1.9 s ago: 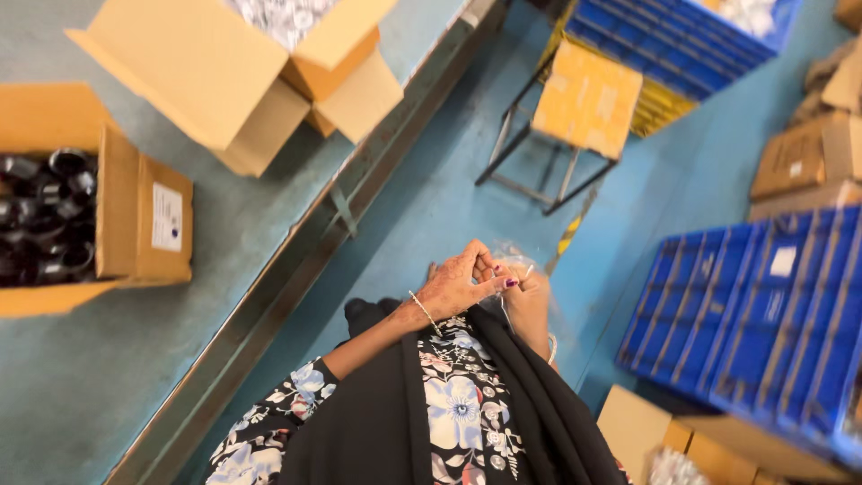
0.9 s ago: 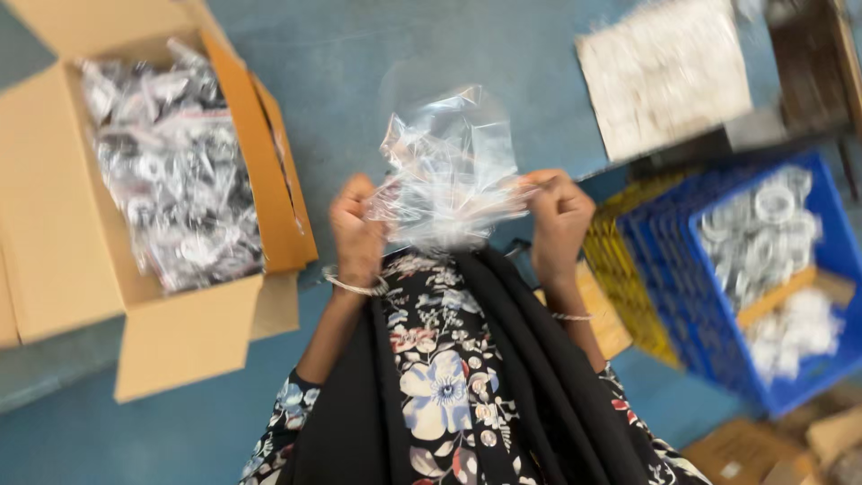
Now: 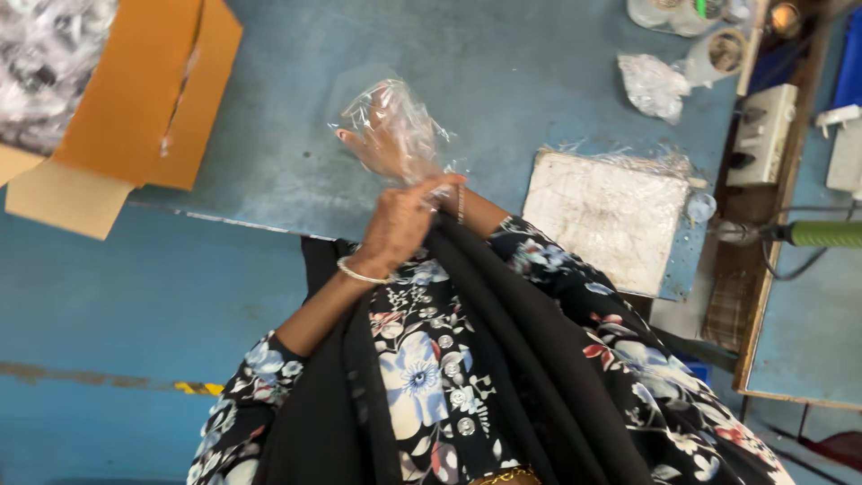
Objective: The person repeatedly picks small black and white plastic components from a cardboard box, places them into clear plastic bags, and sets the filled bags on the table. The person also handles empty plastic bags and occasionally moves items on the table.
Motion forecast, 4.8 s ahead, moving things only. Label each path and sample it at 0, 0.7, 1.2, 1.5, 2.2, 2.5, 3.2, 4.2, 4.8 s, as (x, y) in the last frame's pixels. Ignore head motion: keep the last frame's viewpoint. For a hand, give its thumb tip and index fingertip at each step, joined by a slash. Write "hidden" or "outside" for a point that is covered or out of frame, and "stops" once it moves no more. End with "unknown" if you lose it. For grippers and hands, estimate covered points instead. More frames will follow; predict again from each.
large clear plastic bag: (397, 132) (456, 150) (550, 71) (548, 77) (553, 77) (555, 71) (545, 80) (535, 91) (549, 88)
small bag of whitish pieces: (653, 85) (653, 85) (653, 85) (653, 85) (653, 85) (655, 62) (571, 14) (568, 30) (568, 30)
left hand: (435, 200)/(458, 176) (430, 119)/(454, 113) (535, 91)/(556, 59) (541, 121)/(537, 111) (495, 166)/(535, 106) (492, 162)/(536, 109) (492, 80)/(508, 47) (518, 116)/(517, 103) (507, 79)/(524, 63)
right hand: (390, 118)/(358, 121) (453, 178)/(445, 146) (553, 139)/(576, 88) (557, 140)/(558, 124) (659, 88)/(683, 63) (668, 70)/(698, 56) (568, 60)/(570, 59) (599, 61)/(578, 93) (565, 119)/(567, 116)

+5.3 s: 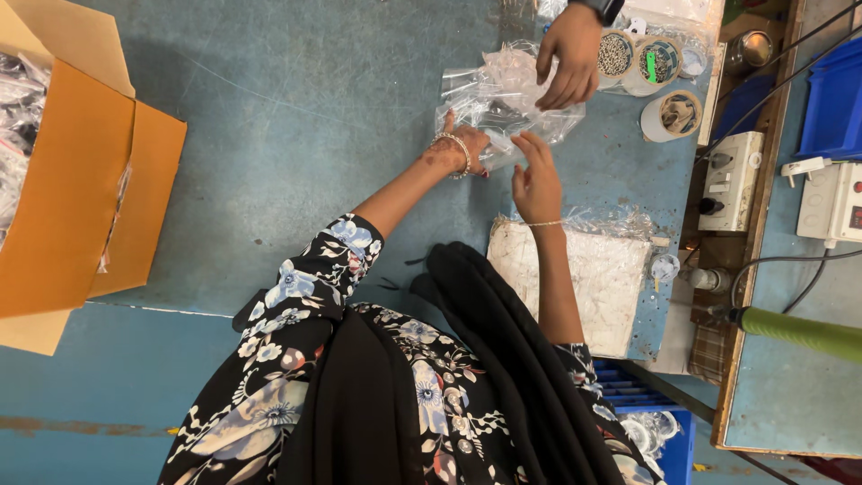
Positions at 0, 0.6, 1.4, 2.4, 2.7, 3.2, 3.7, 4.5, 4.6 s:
large clear plastic bag: (509, 119) (530, 127) (530, 127) (530, 127) (530, 127) (530, 127) (530, 127) hidden hidden
small zip bag of components: hidden hidden outside (273, 286) (280, 297) (287, 294) (262, 303) (191, 401) (176, 430)
left hand: (487, 180)/(479, 148) (315, 163)/(298, 130) outside (277, 302)/(272, 299) (273, 311)/(280, 301) (283, 306)/(283, 298) (255, 309)/(259, 301) (205, 408)/(212, 401) (196, 434)/(204, 429)
right hand: (518, 171)/(515, 142) (456, 188)/(456, 177) outside (277, 292)/(276, 292) (286, 300)/(283, 307) (289, 296)/(285, 305) (265, 298)/(266, 306) (190, 402)/(198, 410) (188, 426)/(192, 438)

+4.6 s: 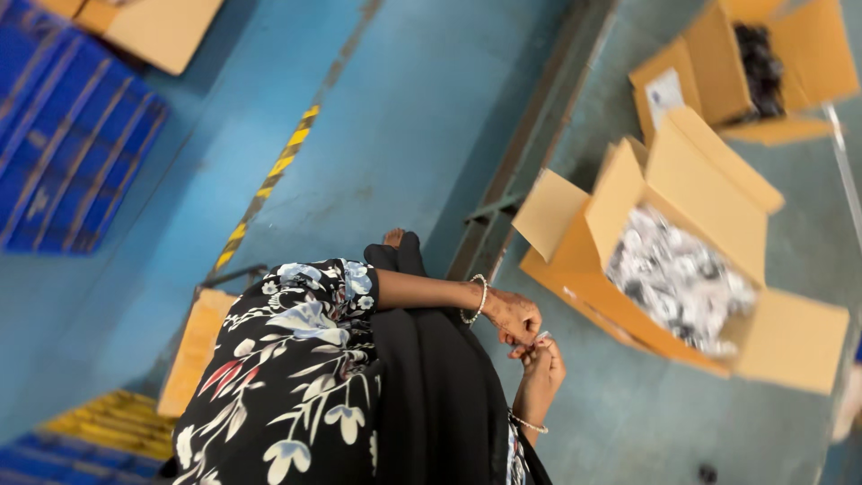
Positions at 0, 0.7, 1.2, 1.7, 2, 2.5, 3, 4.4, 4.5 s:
small zip bag of components: (541, 337) (381, 241) (65, 235) outside (108, 363) (137, 308) (113, 332) outside outside
left hand: (532, 346)/(522, 343) (387, 217)/(385, 235) (76, 236)/(66, 234) outside/(0, 288) (120, 335)/(129, 349) (123, 295)/(125, 317) (109, 322)/(105, 340) outside outside
right hand: (542, 346)/(531, 342) (390, 242)/(382, 250) (71, 237)/(84, 250) outside (56, 365)/(55, 354) (110, 301)/(102, 288) (93, 327)/(89, 313) outside outside

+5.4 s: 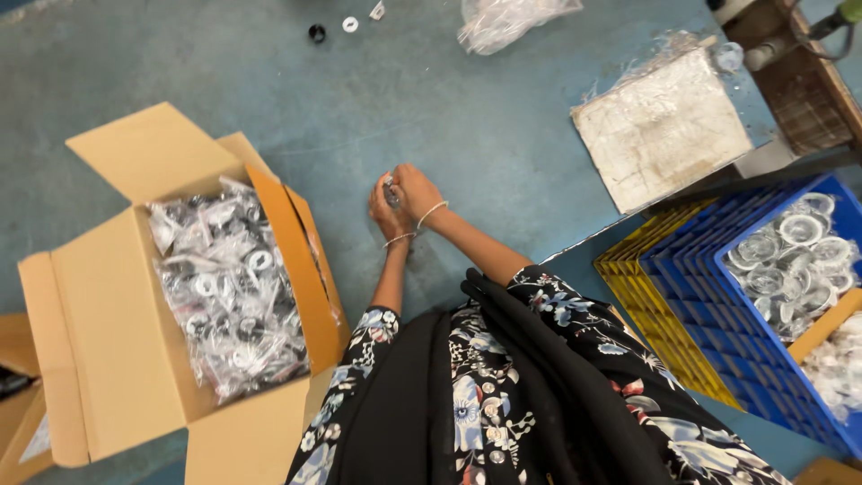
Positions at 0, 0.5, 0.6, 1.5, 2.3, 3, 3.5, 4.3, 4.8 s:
small zip bag of components: (392, 193) (401, 190) (402, 190) (419, 174) (426, 159) (439, 168) (433, 163) (437, 155) (437, 130)
left hand: (395, 184)/(386, 174) (415, 189)/(397, 172) (417, 186)/(398, 169) (424, 180)/(411, 155) (418, 168)/(419, 158) (431, 175)/(435, 170) (425, 168)/(433, 170) (432, 155)/(433, 160) (415, 147)/(403, 146)
right hand: (394, 189)/(396, 179) (405, 179)/(404, 177) (406, 180)/(403, 176) (420, 174)/(426, 179) (444, 153)/(439, 164) (450, 153)/(444, 163) (445, 151)/(433, 150) (433, 134)/(437, 150) (438, 105)/(439, 114)

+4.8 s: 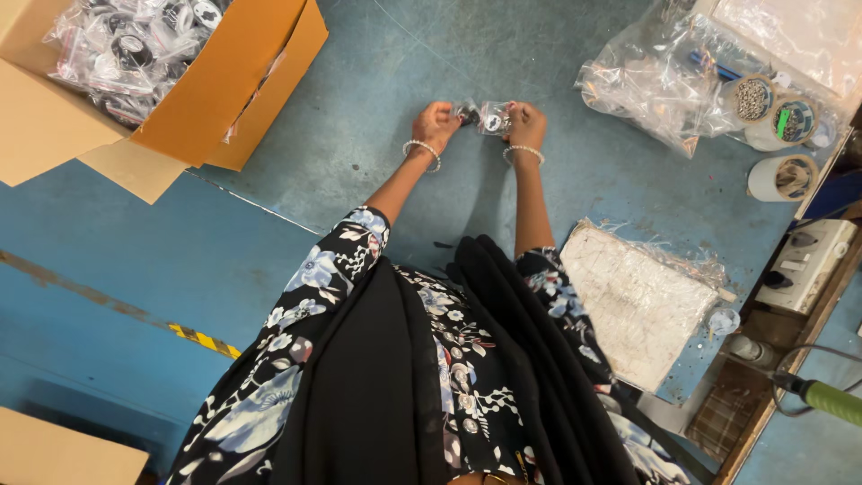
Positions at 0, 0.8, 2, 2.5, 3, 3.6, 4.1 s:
small zip bag of components: (494, 119) (508, 117) (134, 156) (356, 220) (378, 205) (382, 216) (384, 218)
black plastic cap: (465, 112) (480, 99) stops
small zip bag of components: hidden hidden (185, 149) (377, 244) (410, 201) (411, 209) (408, 210)
left hand: (465, 114)/(456, 103) (485, 74)/(467, 31) (160, 138)/(155, 107) (371, 236)/(371, 229) (408, 214)/(406, 216) (410, 226)/(408, 225) (406, 223)/(409, 222)
right hand: (514, 100)/(507, 107) (526, 120)/(527, 116) (203, 127)/(199, 118) (376, 248)/(383, 241) (421, 222)/(417, 211) (423, 216)/(414, 217) (416, 217)/(411, 216)

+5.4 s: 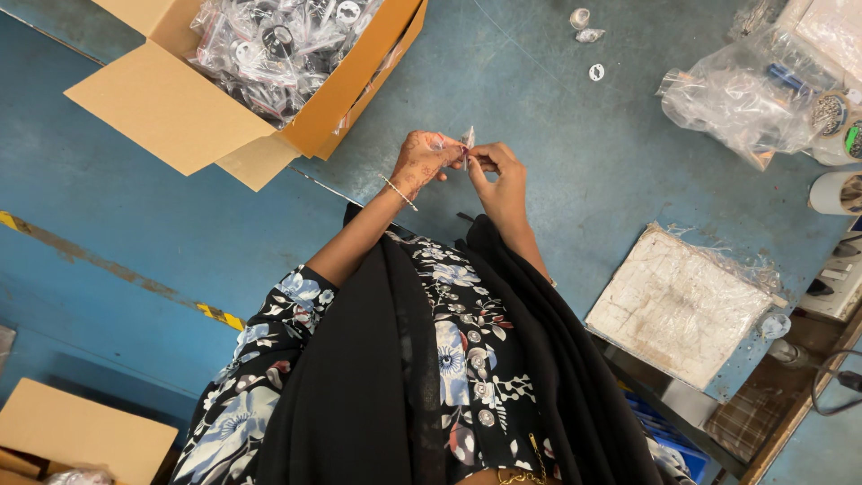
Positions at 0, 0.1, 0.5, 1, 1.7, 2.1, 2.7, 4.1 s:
small zip bag of components: (467, 147) (467, 147) (467, 149) (470, 151) (472, 153) (473, 152) (475, 154) (475, 168)
left hand: (461, 147)/(462, 150) (460, 148)/(462, 151) (465, 153)/(461, 153) (468, 156)/(465, 155) (468, 155)/(468, 155) (471, 157)/(467, 157) (473, 161)/(467, 159) (476, 162)/(472, 166)

